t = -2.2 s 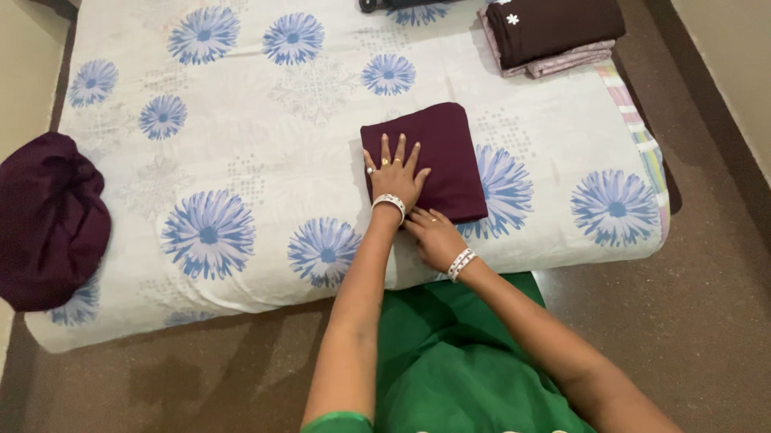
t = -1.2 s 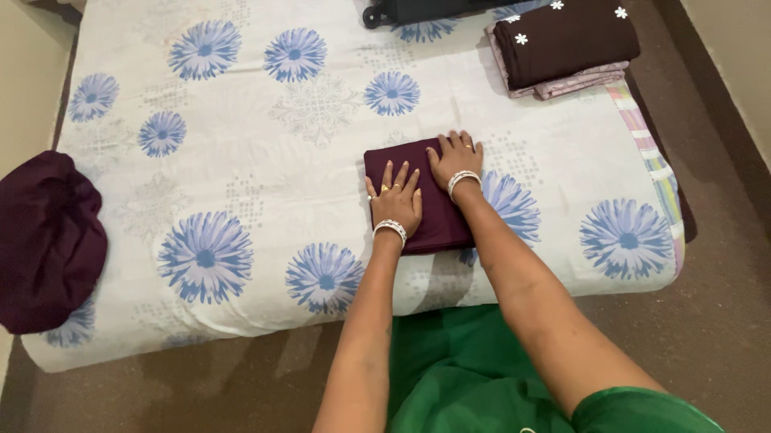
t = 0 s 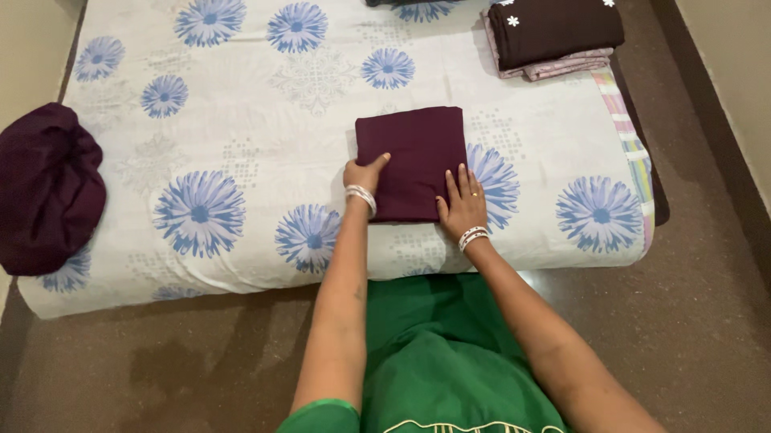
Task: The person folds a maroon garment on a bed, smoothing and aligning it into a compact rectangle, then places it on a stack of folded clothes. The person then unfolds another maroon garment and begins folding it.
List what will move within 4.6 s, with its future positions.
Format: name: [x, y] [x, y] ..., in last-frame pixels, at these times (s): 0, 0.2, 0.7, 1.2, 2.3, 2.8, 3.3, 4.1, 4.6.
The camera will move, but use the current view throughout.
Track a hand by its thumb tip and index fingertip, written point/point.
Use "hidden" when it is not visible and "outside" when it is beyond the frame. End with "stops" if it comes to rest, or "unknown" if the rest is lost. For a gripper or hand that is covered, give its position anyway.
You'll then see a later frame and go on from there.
folded maroon garment: [412, 165] [414, 162] [401, 132] [383, 147] [388, 159] stops
left hand: [389, 157]/[366, 162] [385, 151]/[378, 160] [389, 113]/[382, 116] [407, 162]/[412, 142] [417, 193]/[420, 173] [414, 208]/[413, 199] [426, 159]/[401, 132] [380, 166]/[340, 152] [392, 190]/[346, 174]
right hand: [439, 197]/[449, 170] [447, 198]/[458, 171] [454, 196]/[474, 170] [455, 192]/[473, 170] [460, 188]/[473, 170] [381, 160]/[385, 131] [390, 167]/[387, 137] [389, 166]/[391, 141] [403, 187]/[412, 157]

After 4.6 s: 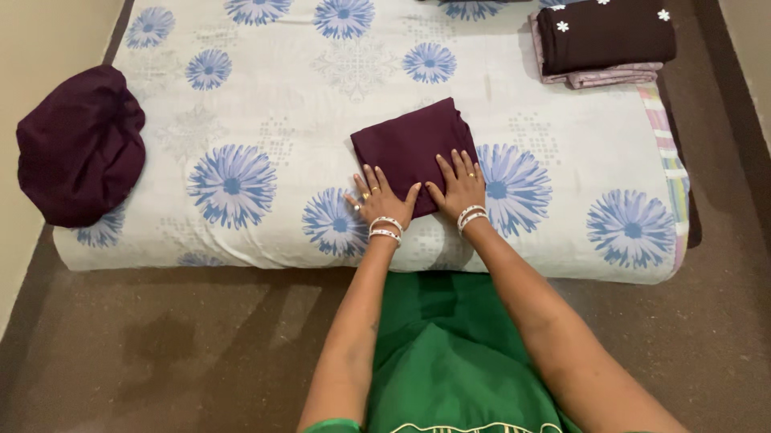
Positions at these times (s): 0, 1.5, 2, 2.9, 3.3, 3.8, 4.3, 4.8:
folded maroon garment: [416, 160] [442, 182] stops
left hand: [418, 186]/[373, 166] [471, 184]/[445, 157] [464, 197]/[434, 165] [450, 192]/[442, 166] [448, 194]/[440, 168] [439, 185]/[422, 158] [451, 167]/[440, 143] [422, 148]/[400, 131]
right hand: [428, 184]/[440, 156] [485, 189]/[516, 170] [425, 169]/[433, 142] [454, 160]/[491, 142] [465, 195]/[495, 176] [443, 181]/[451, 156] stops

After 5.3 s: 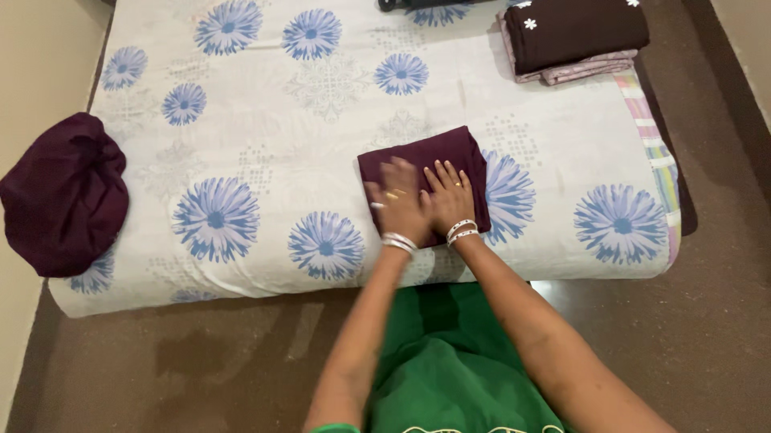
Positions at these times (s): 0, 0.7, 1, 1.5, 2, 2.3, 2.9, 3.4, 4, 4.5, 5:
folded maroon garment: [424, 189] [424, 189] [424, 189] [424, 189] [424, 189] [424, 189] [424, 189] [424, 189] [425, 194] [430, 191] [429, 123]
left hand: [435, 196]/[405, 165] [411, 244]/[379, 217] [418, 216]/[382, 183] [418, 173]/[389, 151] [387, 174]/[373, 156] [382, 177]/[374, 154] [384, 173]/[373, 155] [396, 180]/[369, 158] [404, 229]/[361, 220] [403, 221]/[374, 216] [369, 218]/[357, 209]
right hand: [423, 194]/[428, 169] [425, 189]/[428, 166] [426, 191]/[429, 168] [427, 195]/[428, 172] [418, 190]/[423, 170] [378, 186]/[381, 164] [424, 156]/[450, 133] [445, 185]/[470, 155] [448, 233]/[459, 199] [434, 225]/[421, 204] [463, 117]/[460, 107]

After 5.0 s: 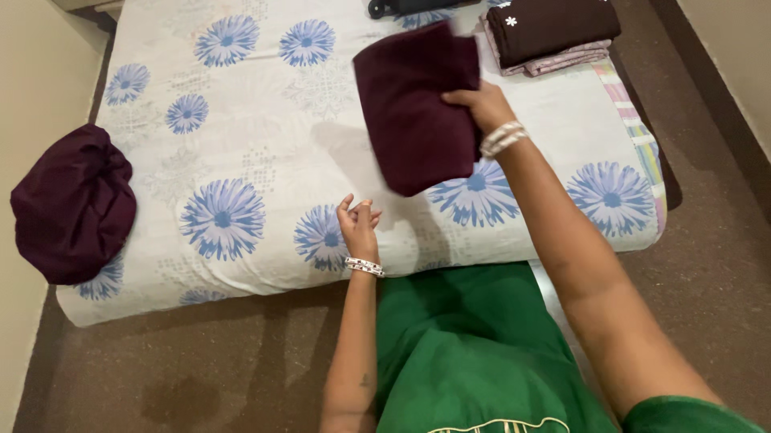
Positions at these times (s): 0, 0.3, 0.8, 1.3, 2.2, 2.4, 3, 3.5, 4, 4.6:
folded maroon garment: [417, 107] [445, 169] [446, 168] [446, 168] [446, 168] [446, 168] [446, 168] [447, 175] [450, 168] [467, 103]
left hand: [364, 203]/[352, 196] [374, 199]/[361, 191] [446, 177]/[432, 146] [445, 177]/[436, 149] [444, 145]/[431, 124] [437, 135]/[423, 117] [408, 182]/[390, 161] [400, 193]/[386, 175] stops
right hand: [448, 99]/[445, 92] [482, 164]/[475, 163] [426, 160]/[428, 133] [434, 138]/[451, 117] [456, 166]/[484, 141] [457, 167]/[483, 142] [459, 170]/[497, 148] [463, 186]/[495, 178] [470, 169]/[469, 167] [470, 130]/[466, 98]

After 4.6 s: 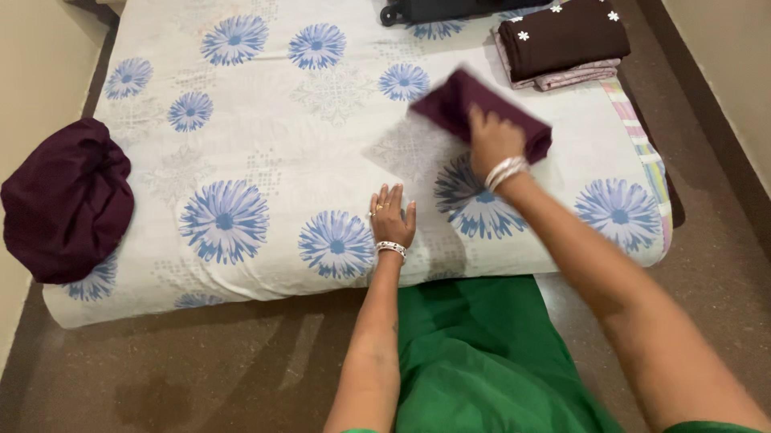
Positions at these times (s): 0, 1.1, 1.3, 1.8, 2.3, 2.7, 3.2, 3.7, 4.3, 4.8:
folded maroon garment: [482, 114] [473, 164] [474, 160] [499, 114] [537, 21] [554, 31] stops
left hand: [413, 202]/[400, 186] [451, 189]/[416, 190] [452, 187]/[421, 187] [471, 185]/[455, 175] [473, 172]/[461, 148] [473, 167]/[462, 142] [471, 164]/[461, 139] [465, 167]/[456, 142] [436, 192]/[435, 167] [306, 214]/[298, 189]
right hand: [483, 141]/[480, 109] [504, 168]/[553, 159] [490, 174]/[507, 170] [521, 106]/[529, 94] outside [589, 11]/outside [517, 45]/[533, 24] [461, 151]/[461, 130] [440, 190]/[442, 168] [310, 214]/[306, 188]

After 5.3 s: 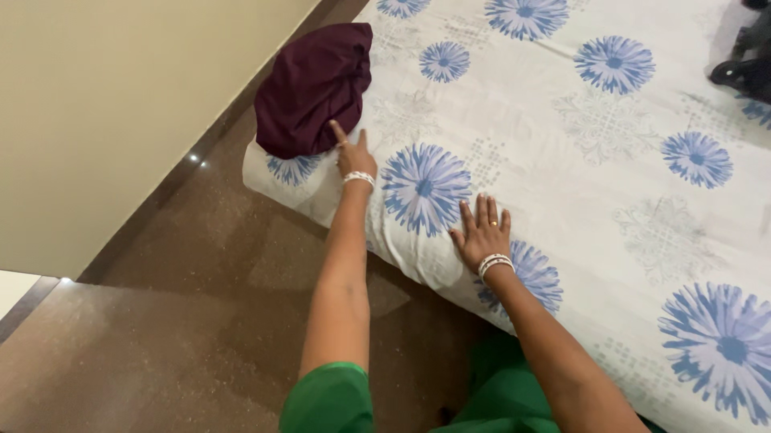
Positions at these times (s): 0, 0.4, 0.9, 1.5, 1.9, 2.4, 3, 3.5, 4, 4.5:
crumpled maroon garment: [313, 90] [322, 91] [456, 156] [632, 229] [601, 218] [674, 239] [644, 245] [707, 293] [658, 296] [657, 274]
left hand: [366, 144]/[360, 122] [383, 138]/[370, 133] [587, 249]/[576, 222] [544, 251]/[543, 222] [535, 250]/[531, 230] [521, 245]/[518, 238] [550, 261]/[554, 239] [453, 181]/[453, 170] [515, 221]/[492, 200] [398, 185]/[397, 175]
right hand: [452, 230]/[464, 201] [452, 228]/[465, 198] [491, 213]/[517, 196] outside [630, 273]/[677, 235] outside [712, 315]/[765, 277] outside [711, 326]/[740, 296] outside

